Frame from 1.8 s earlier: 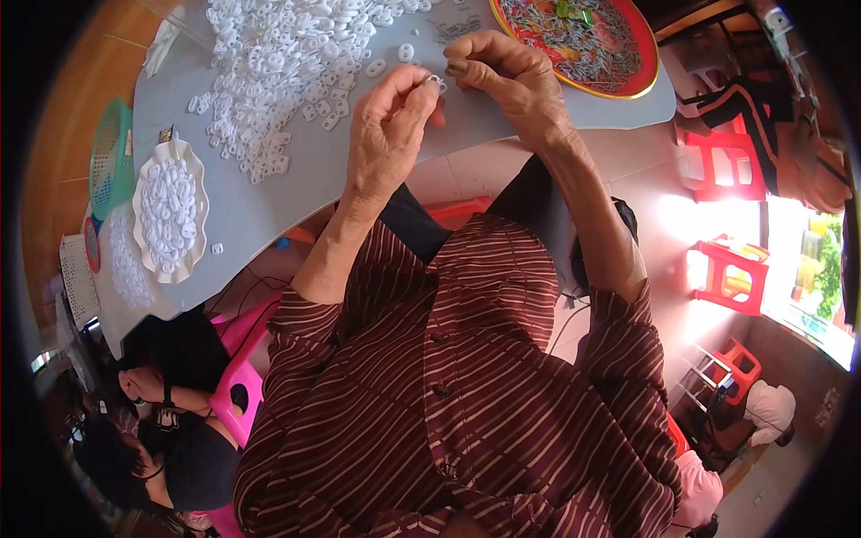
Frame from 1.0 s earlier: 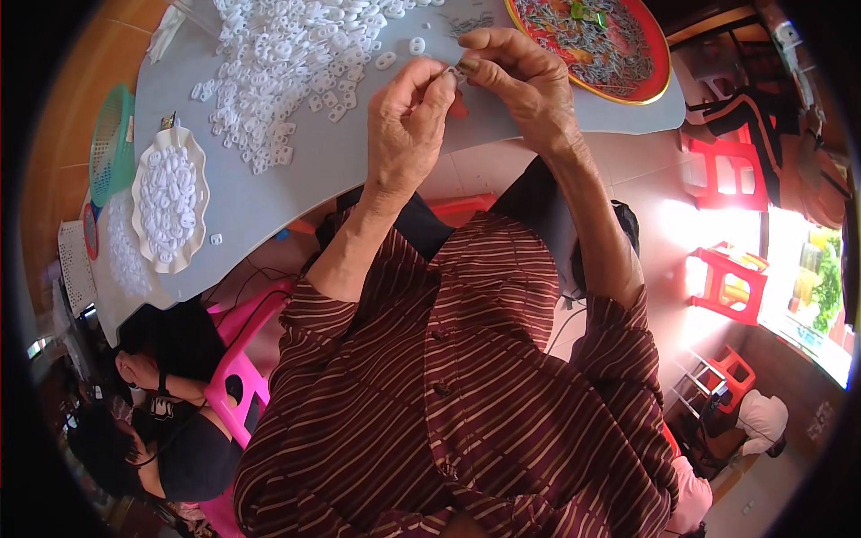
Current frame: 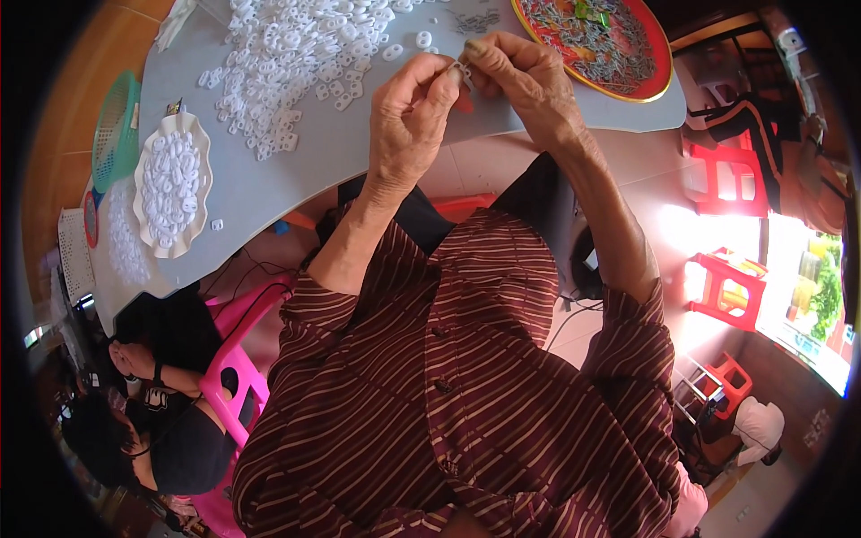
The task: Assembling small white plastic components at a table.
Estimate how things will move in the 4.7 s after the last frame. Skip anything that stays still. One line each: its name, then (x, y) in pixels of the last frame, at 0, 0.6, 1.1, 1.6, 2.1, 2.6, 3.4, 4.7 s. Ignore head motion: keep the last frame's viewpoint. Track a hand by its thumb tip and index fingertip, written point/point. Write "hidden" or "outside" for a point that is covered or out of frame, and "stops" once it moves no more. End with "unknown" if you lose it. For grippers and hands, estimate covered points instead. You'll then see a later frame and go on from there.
white plastic plate with holes: (463, 70) (454, 64) (473, 61) (471, 61) (479, 51) (475, 56) (470, 60) (469, 69)
white oval plastic cap: hidden hidden hidden (436, 25) (457, 48) (462, 36) (478, 40) (469, 67)
left hand: (456, 72)/(458, 76) (453, 70)/(460, 74) (400, 39)/(429, 25) (425, 30)/(430, 26) (447, 50)/(456, 45) (448, 25)/(455, 26) (468, 35)/(466, 39) (459, 53)/(448, 64)
right hand: (468, 51)/(463, 66) (468, 60)/(463, 66) (486, 59)/(474, 58) (484, 59)/(473, 58) (493, 50)/(481, 45) (481, 58)/(477, 42) (483, 56)/(488, 32) (457, 81)/(472, 68)

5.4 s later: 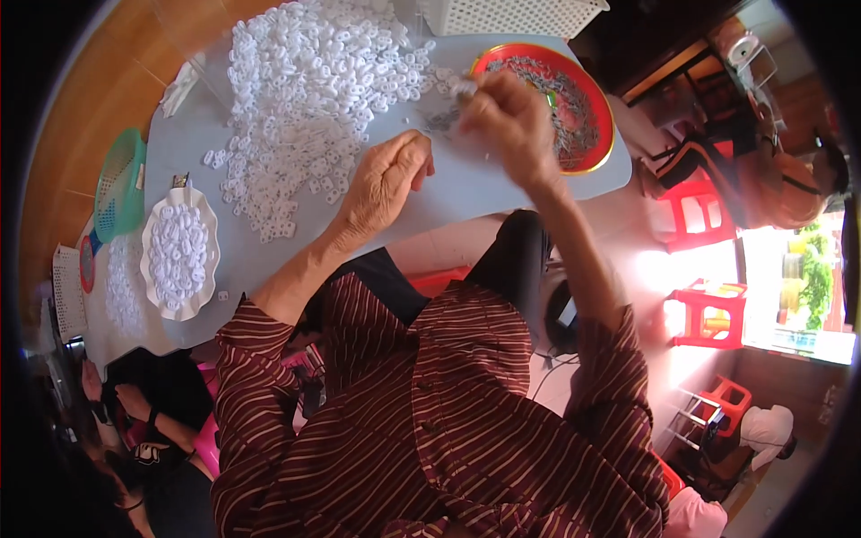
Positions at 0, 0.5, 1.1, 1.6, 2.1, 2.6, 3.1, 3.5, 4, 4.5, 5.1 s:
white plastic plate with holes: hidden hidden hidden hidden hidden hidden hidden (362, 165) (400, 162) (417, 164) (416, 165)
left hand: (426, 141)/(424, 164) (427, 185)/(425, 221) (437, 195)/(431, 225) (435, 197)/(431, 218) (333, 161)/(341, 151) (351, 177)/(359, 161) (350, 175)/(367, 155) (347, 170)/(366, 148) (395, 169)/(401, 166) (413, 164)/(416, 169) (412, 161)/(409, 174)
right hand: (471, 93)/(466, 90) (434, 76)/(433, 80) (436, 86)/(447, 88) (425, 91)/(428, 84) (431, 151)/(428, 141) (429, 155)/(430, 148) (426, 156)/(430, 149) stops

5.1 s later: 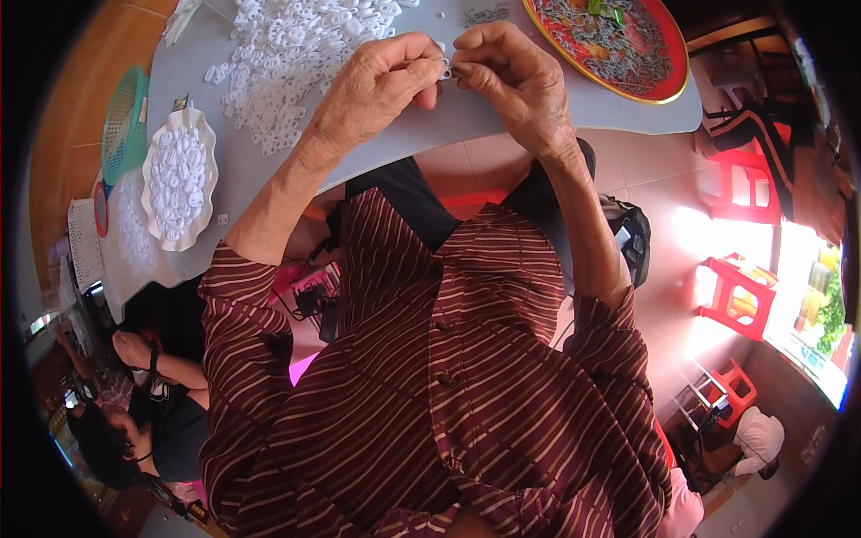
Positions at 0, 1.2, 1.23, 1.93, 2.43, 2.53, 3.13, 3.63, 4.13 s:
white plastic plate with holes: (445, 69) (466, 62) (465, 61) (472, 56) (468, 42) (468, 45) (476, 50) (454, 62) (469, 117)
white oval plastic cap: (436, 50) (436, 50) (436, 50) (436, 50) (441, 45) (442, 44) (462, 45) (461, 45) hidden
left hand: (440, 63)/(436, 79) (456, 62)/(466, 63) (454, 62)/(465, 62) (378, 17)/(379, 16) (429, 52)/(436, 36) (436, 45)/(434, 34) (442, 45)/(454, 40) (445, 39)/(463, 34) (440, 40)/(447, 38)
right hand: (463, 66)/(462, 45) (488, 37)/(472, 52) (486, 38)/(471, 52) (481, 49)/(475, 50) (472, 49)/(467, 45) (472, 50)/(467, 46) (479, 50)/(472, 34) (477, 53)/(469, 44) (492, 47)/(481, 36)

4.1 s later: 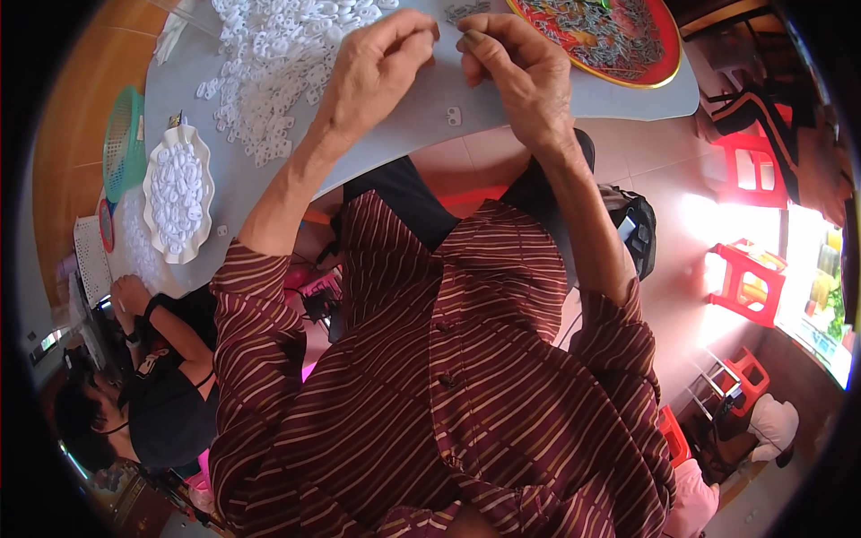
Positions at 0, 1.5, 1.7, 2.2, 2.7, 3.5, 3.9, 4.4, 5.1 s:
white plastic plate with holes: (455, 116) (456, 41) (458, 39) (456, 38) (459, 40) (446, 62) (454, 66) (455, 29) (443, 35)
white oval plastic cap: hidden (432, 22) (441, 21) (446, 18) (438, 15) (416, 6) (423, 9) (434, 15) (433, 18)
left hand: (419, 40)/(427, 37) (417, 17)/(429, 13) (422, 20)/(434, 11) (422, 19)/(431, 10) (413, 14)/(423, 3) outside/(406, 8) (406, 11)/(414, 0) (412, 17)/(422, 6) (408, 16)/(417, 7)
right hand: (472, 42)/(461, 32) (463, 40)/(459, 28) (465, 41)/(464, 22) (461, 43)/(458, 28) (469, 40)/(467, 32) (464, 57)/(463, 43) (458, 67)/(458, 52) (459, 35)/(465, 22) (447, 43)/(455, 24)

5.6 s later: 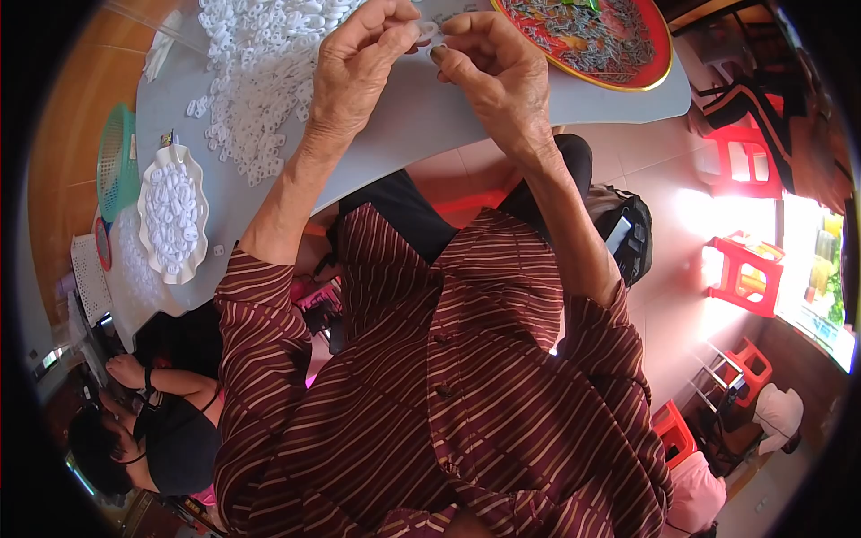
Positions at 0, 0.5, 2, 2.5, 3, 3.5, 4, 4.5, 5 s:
white plastic plate with holes: (436, 46) (435, 49) (440, 52) (443, 66) (444, 59) outside hidden hidden hidden
white oval plastic cap: (425, 30) (429, 31) (439, 48) (443, 63) (444, 56) outside hidden hidden hidden
left hand: (402, 30)/(410, 12) (405, 31)/(408, 7) (421, 39)/(420, 41) (427, 54)/(421, 60) (425, 46)/(423, 54) (458, 76)/(445, 96) (456, 81)/(453, 96) (466, 86)/(459, 95) (482, 80)/(473, 90)
right hand: (444, 55)/(450, 34) (442, 60)/(450, 35) (428, 72)/(441, 37) (433, 80)/(445, 60) (437, 69)/(444, 56) outside outside (436, 6)/(425, 5) (450, 13)/(449, 10)

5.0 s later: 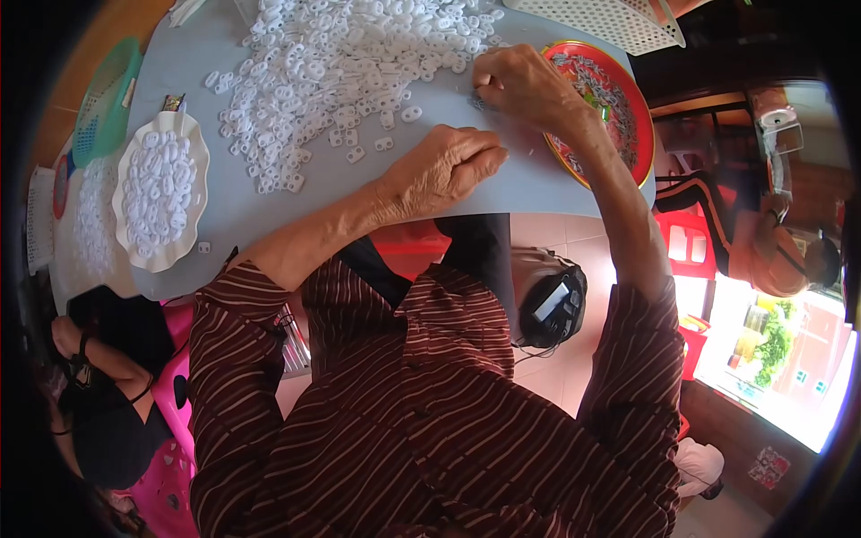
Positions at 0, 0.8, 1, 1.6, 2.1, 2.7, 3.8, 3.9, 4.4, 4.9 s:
left hand: (500, 158)/(485, 161) (498, 163)/(484, 163) (499, 162)/(485, 162) (502, 164)/(486, 164) (501, 160)/(484, 162) (451, 79)/(452, 103) (370, 108)/(365, 104) (364, 115)/(369, 107) (369, 131)/(382, 112) (370, 122)/(365, 112)
right hand: (482, 82)/(481, 78) (478, 70)/(470, 65) (473, 73)/(464, 64) (475, 79)/(471, 74) (478, 71)/(469, 67) (482, 86)/(476, 83) (451, 138)/(450, 123) stops

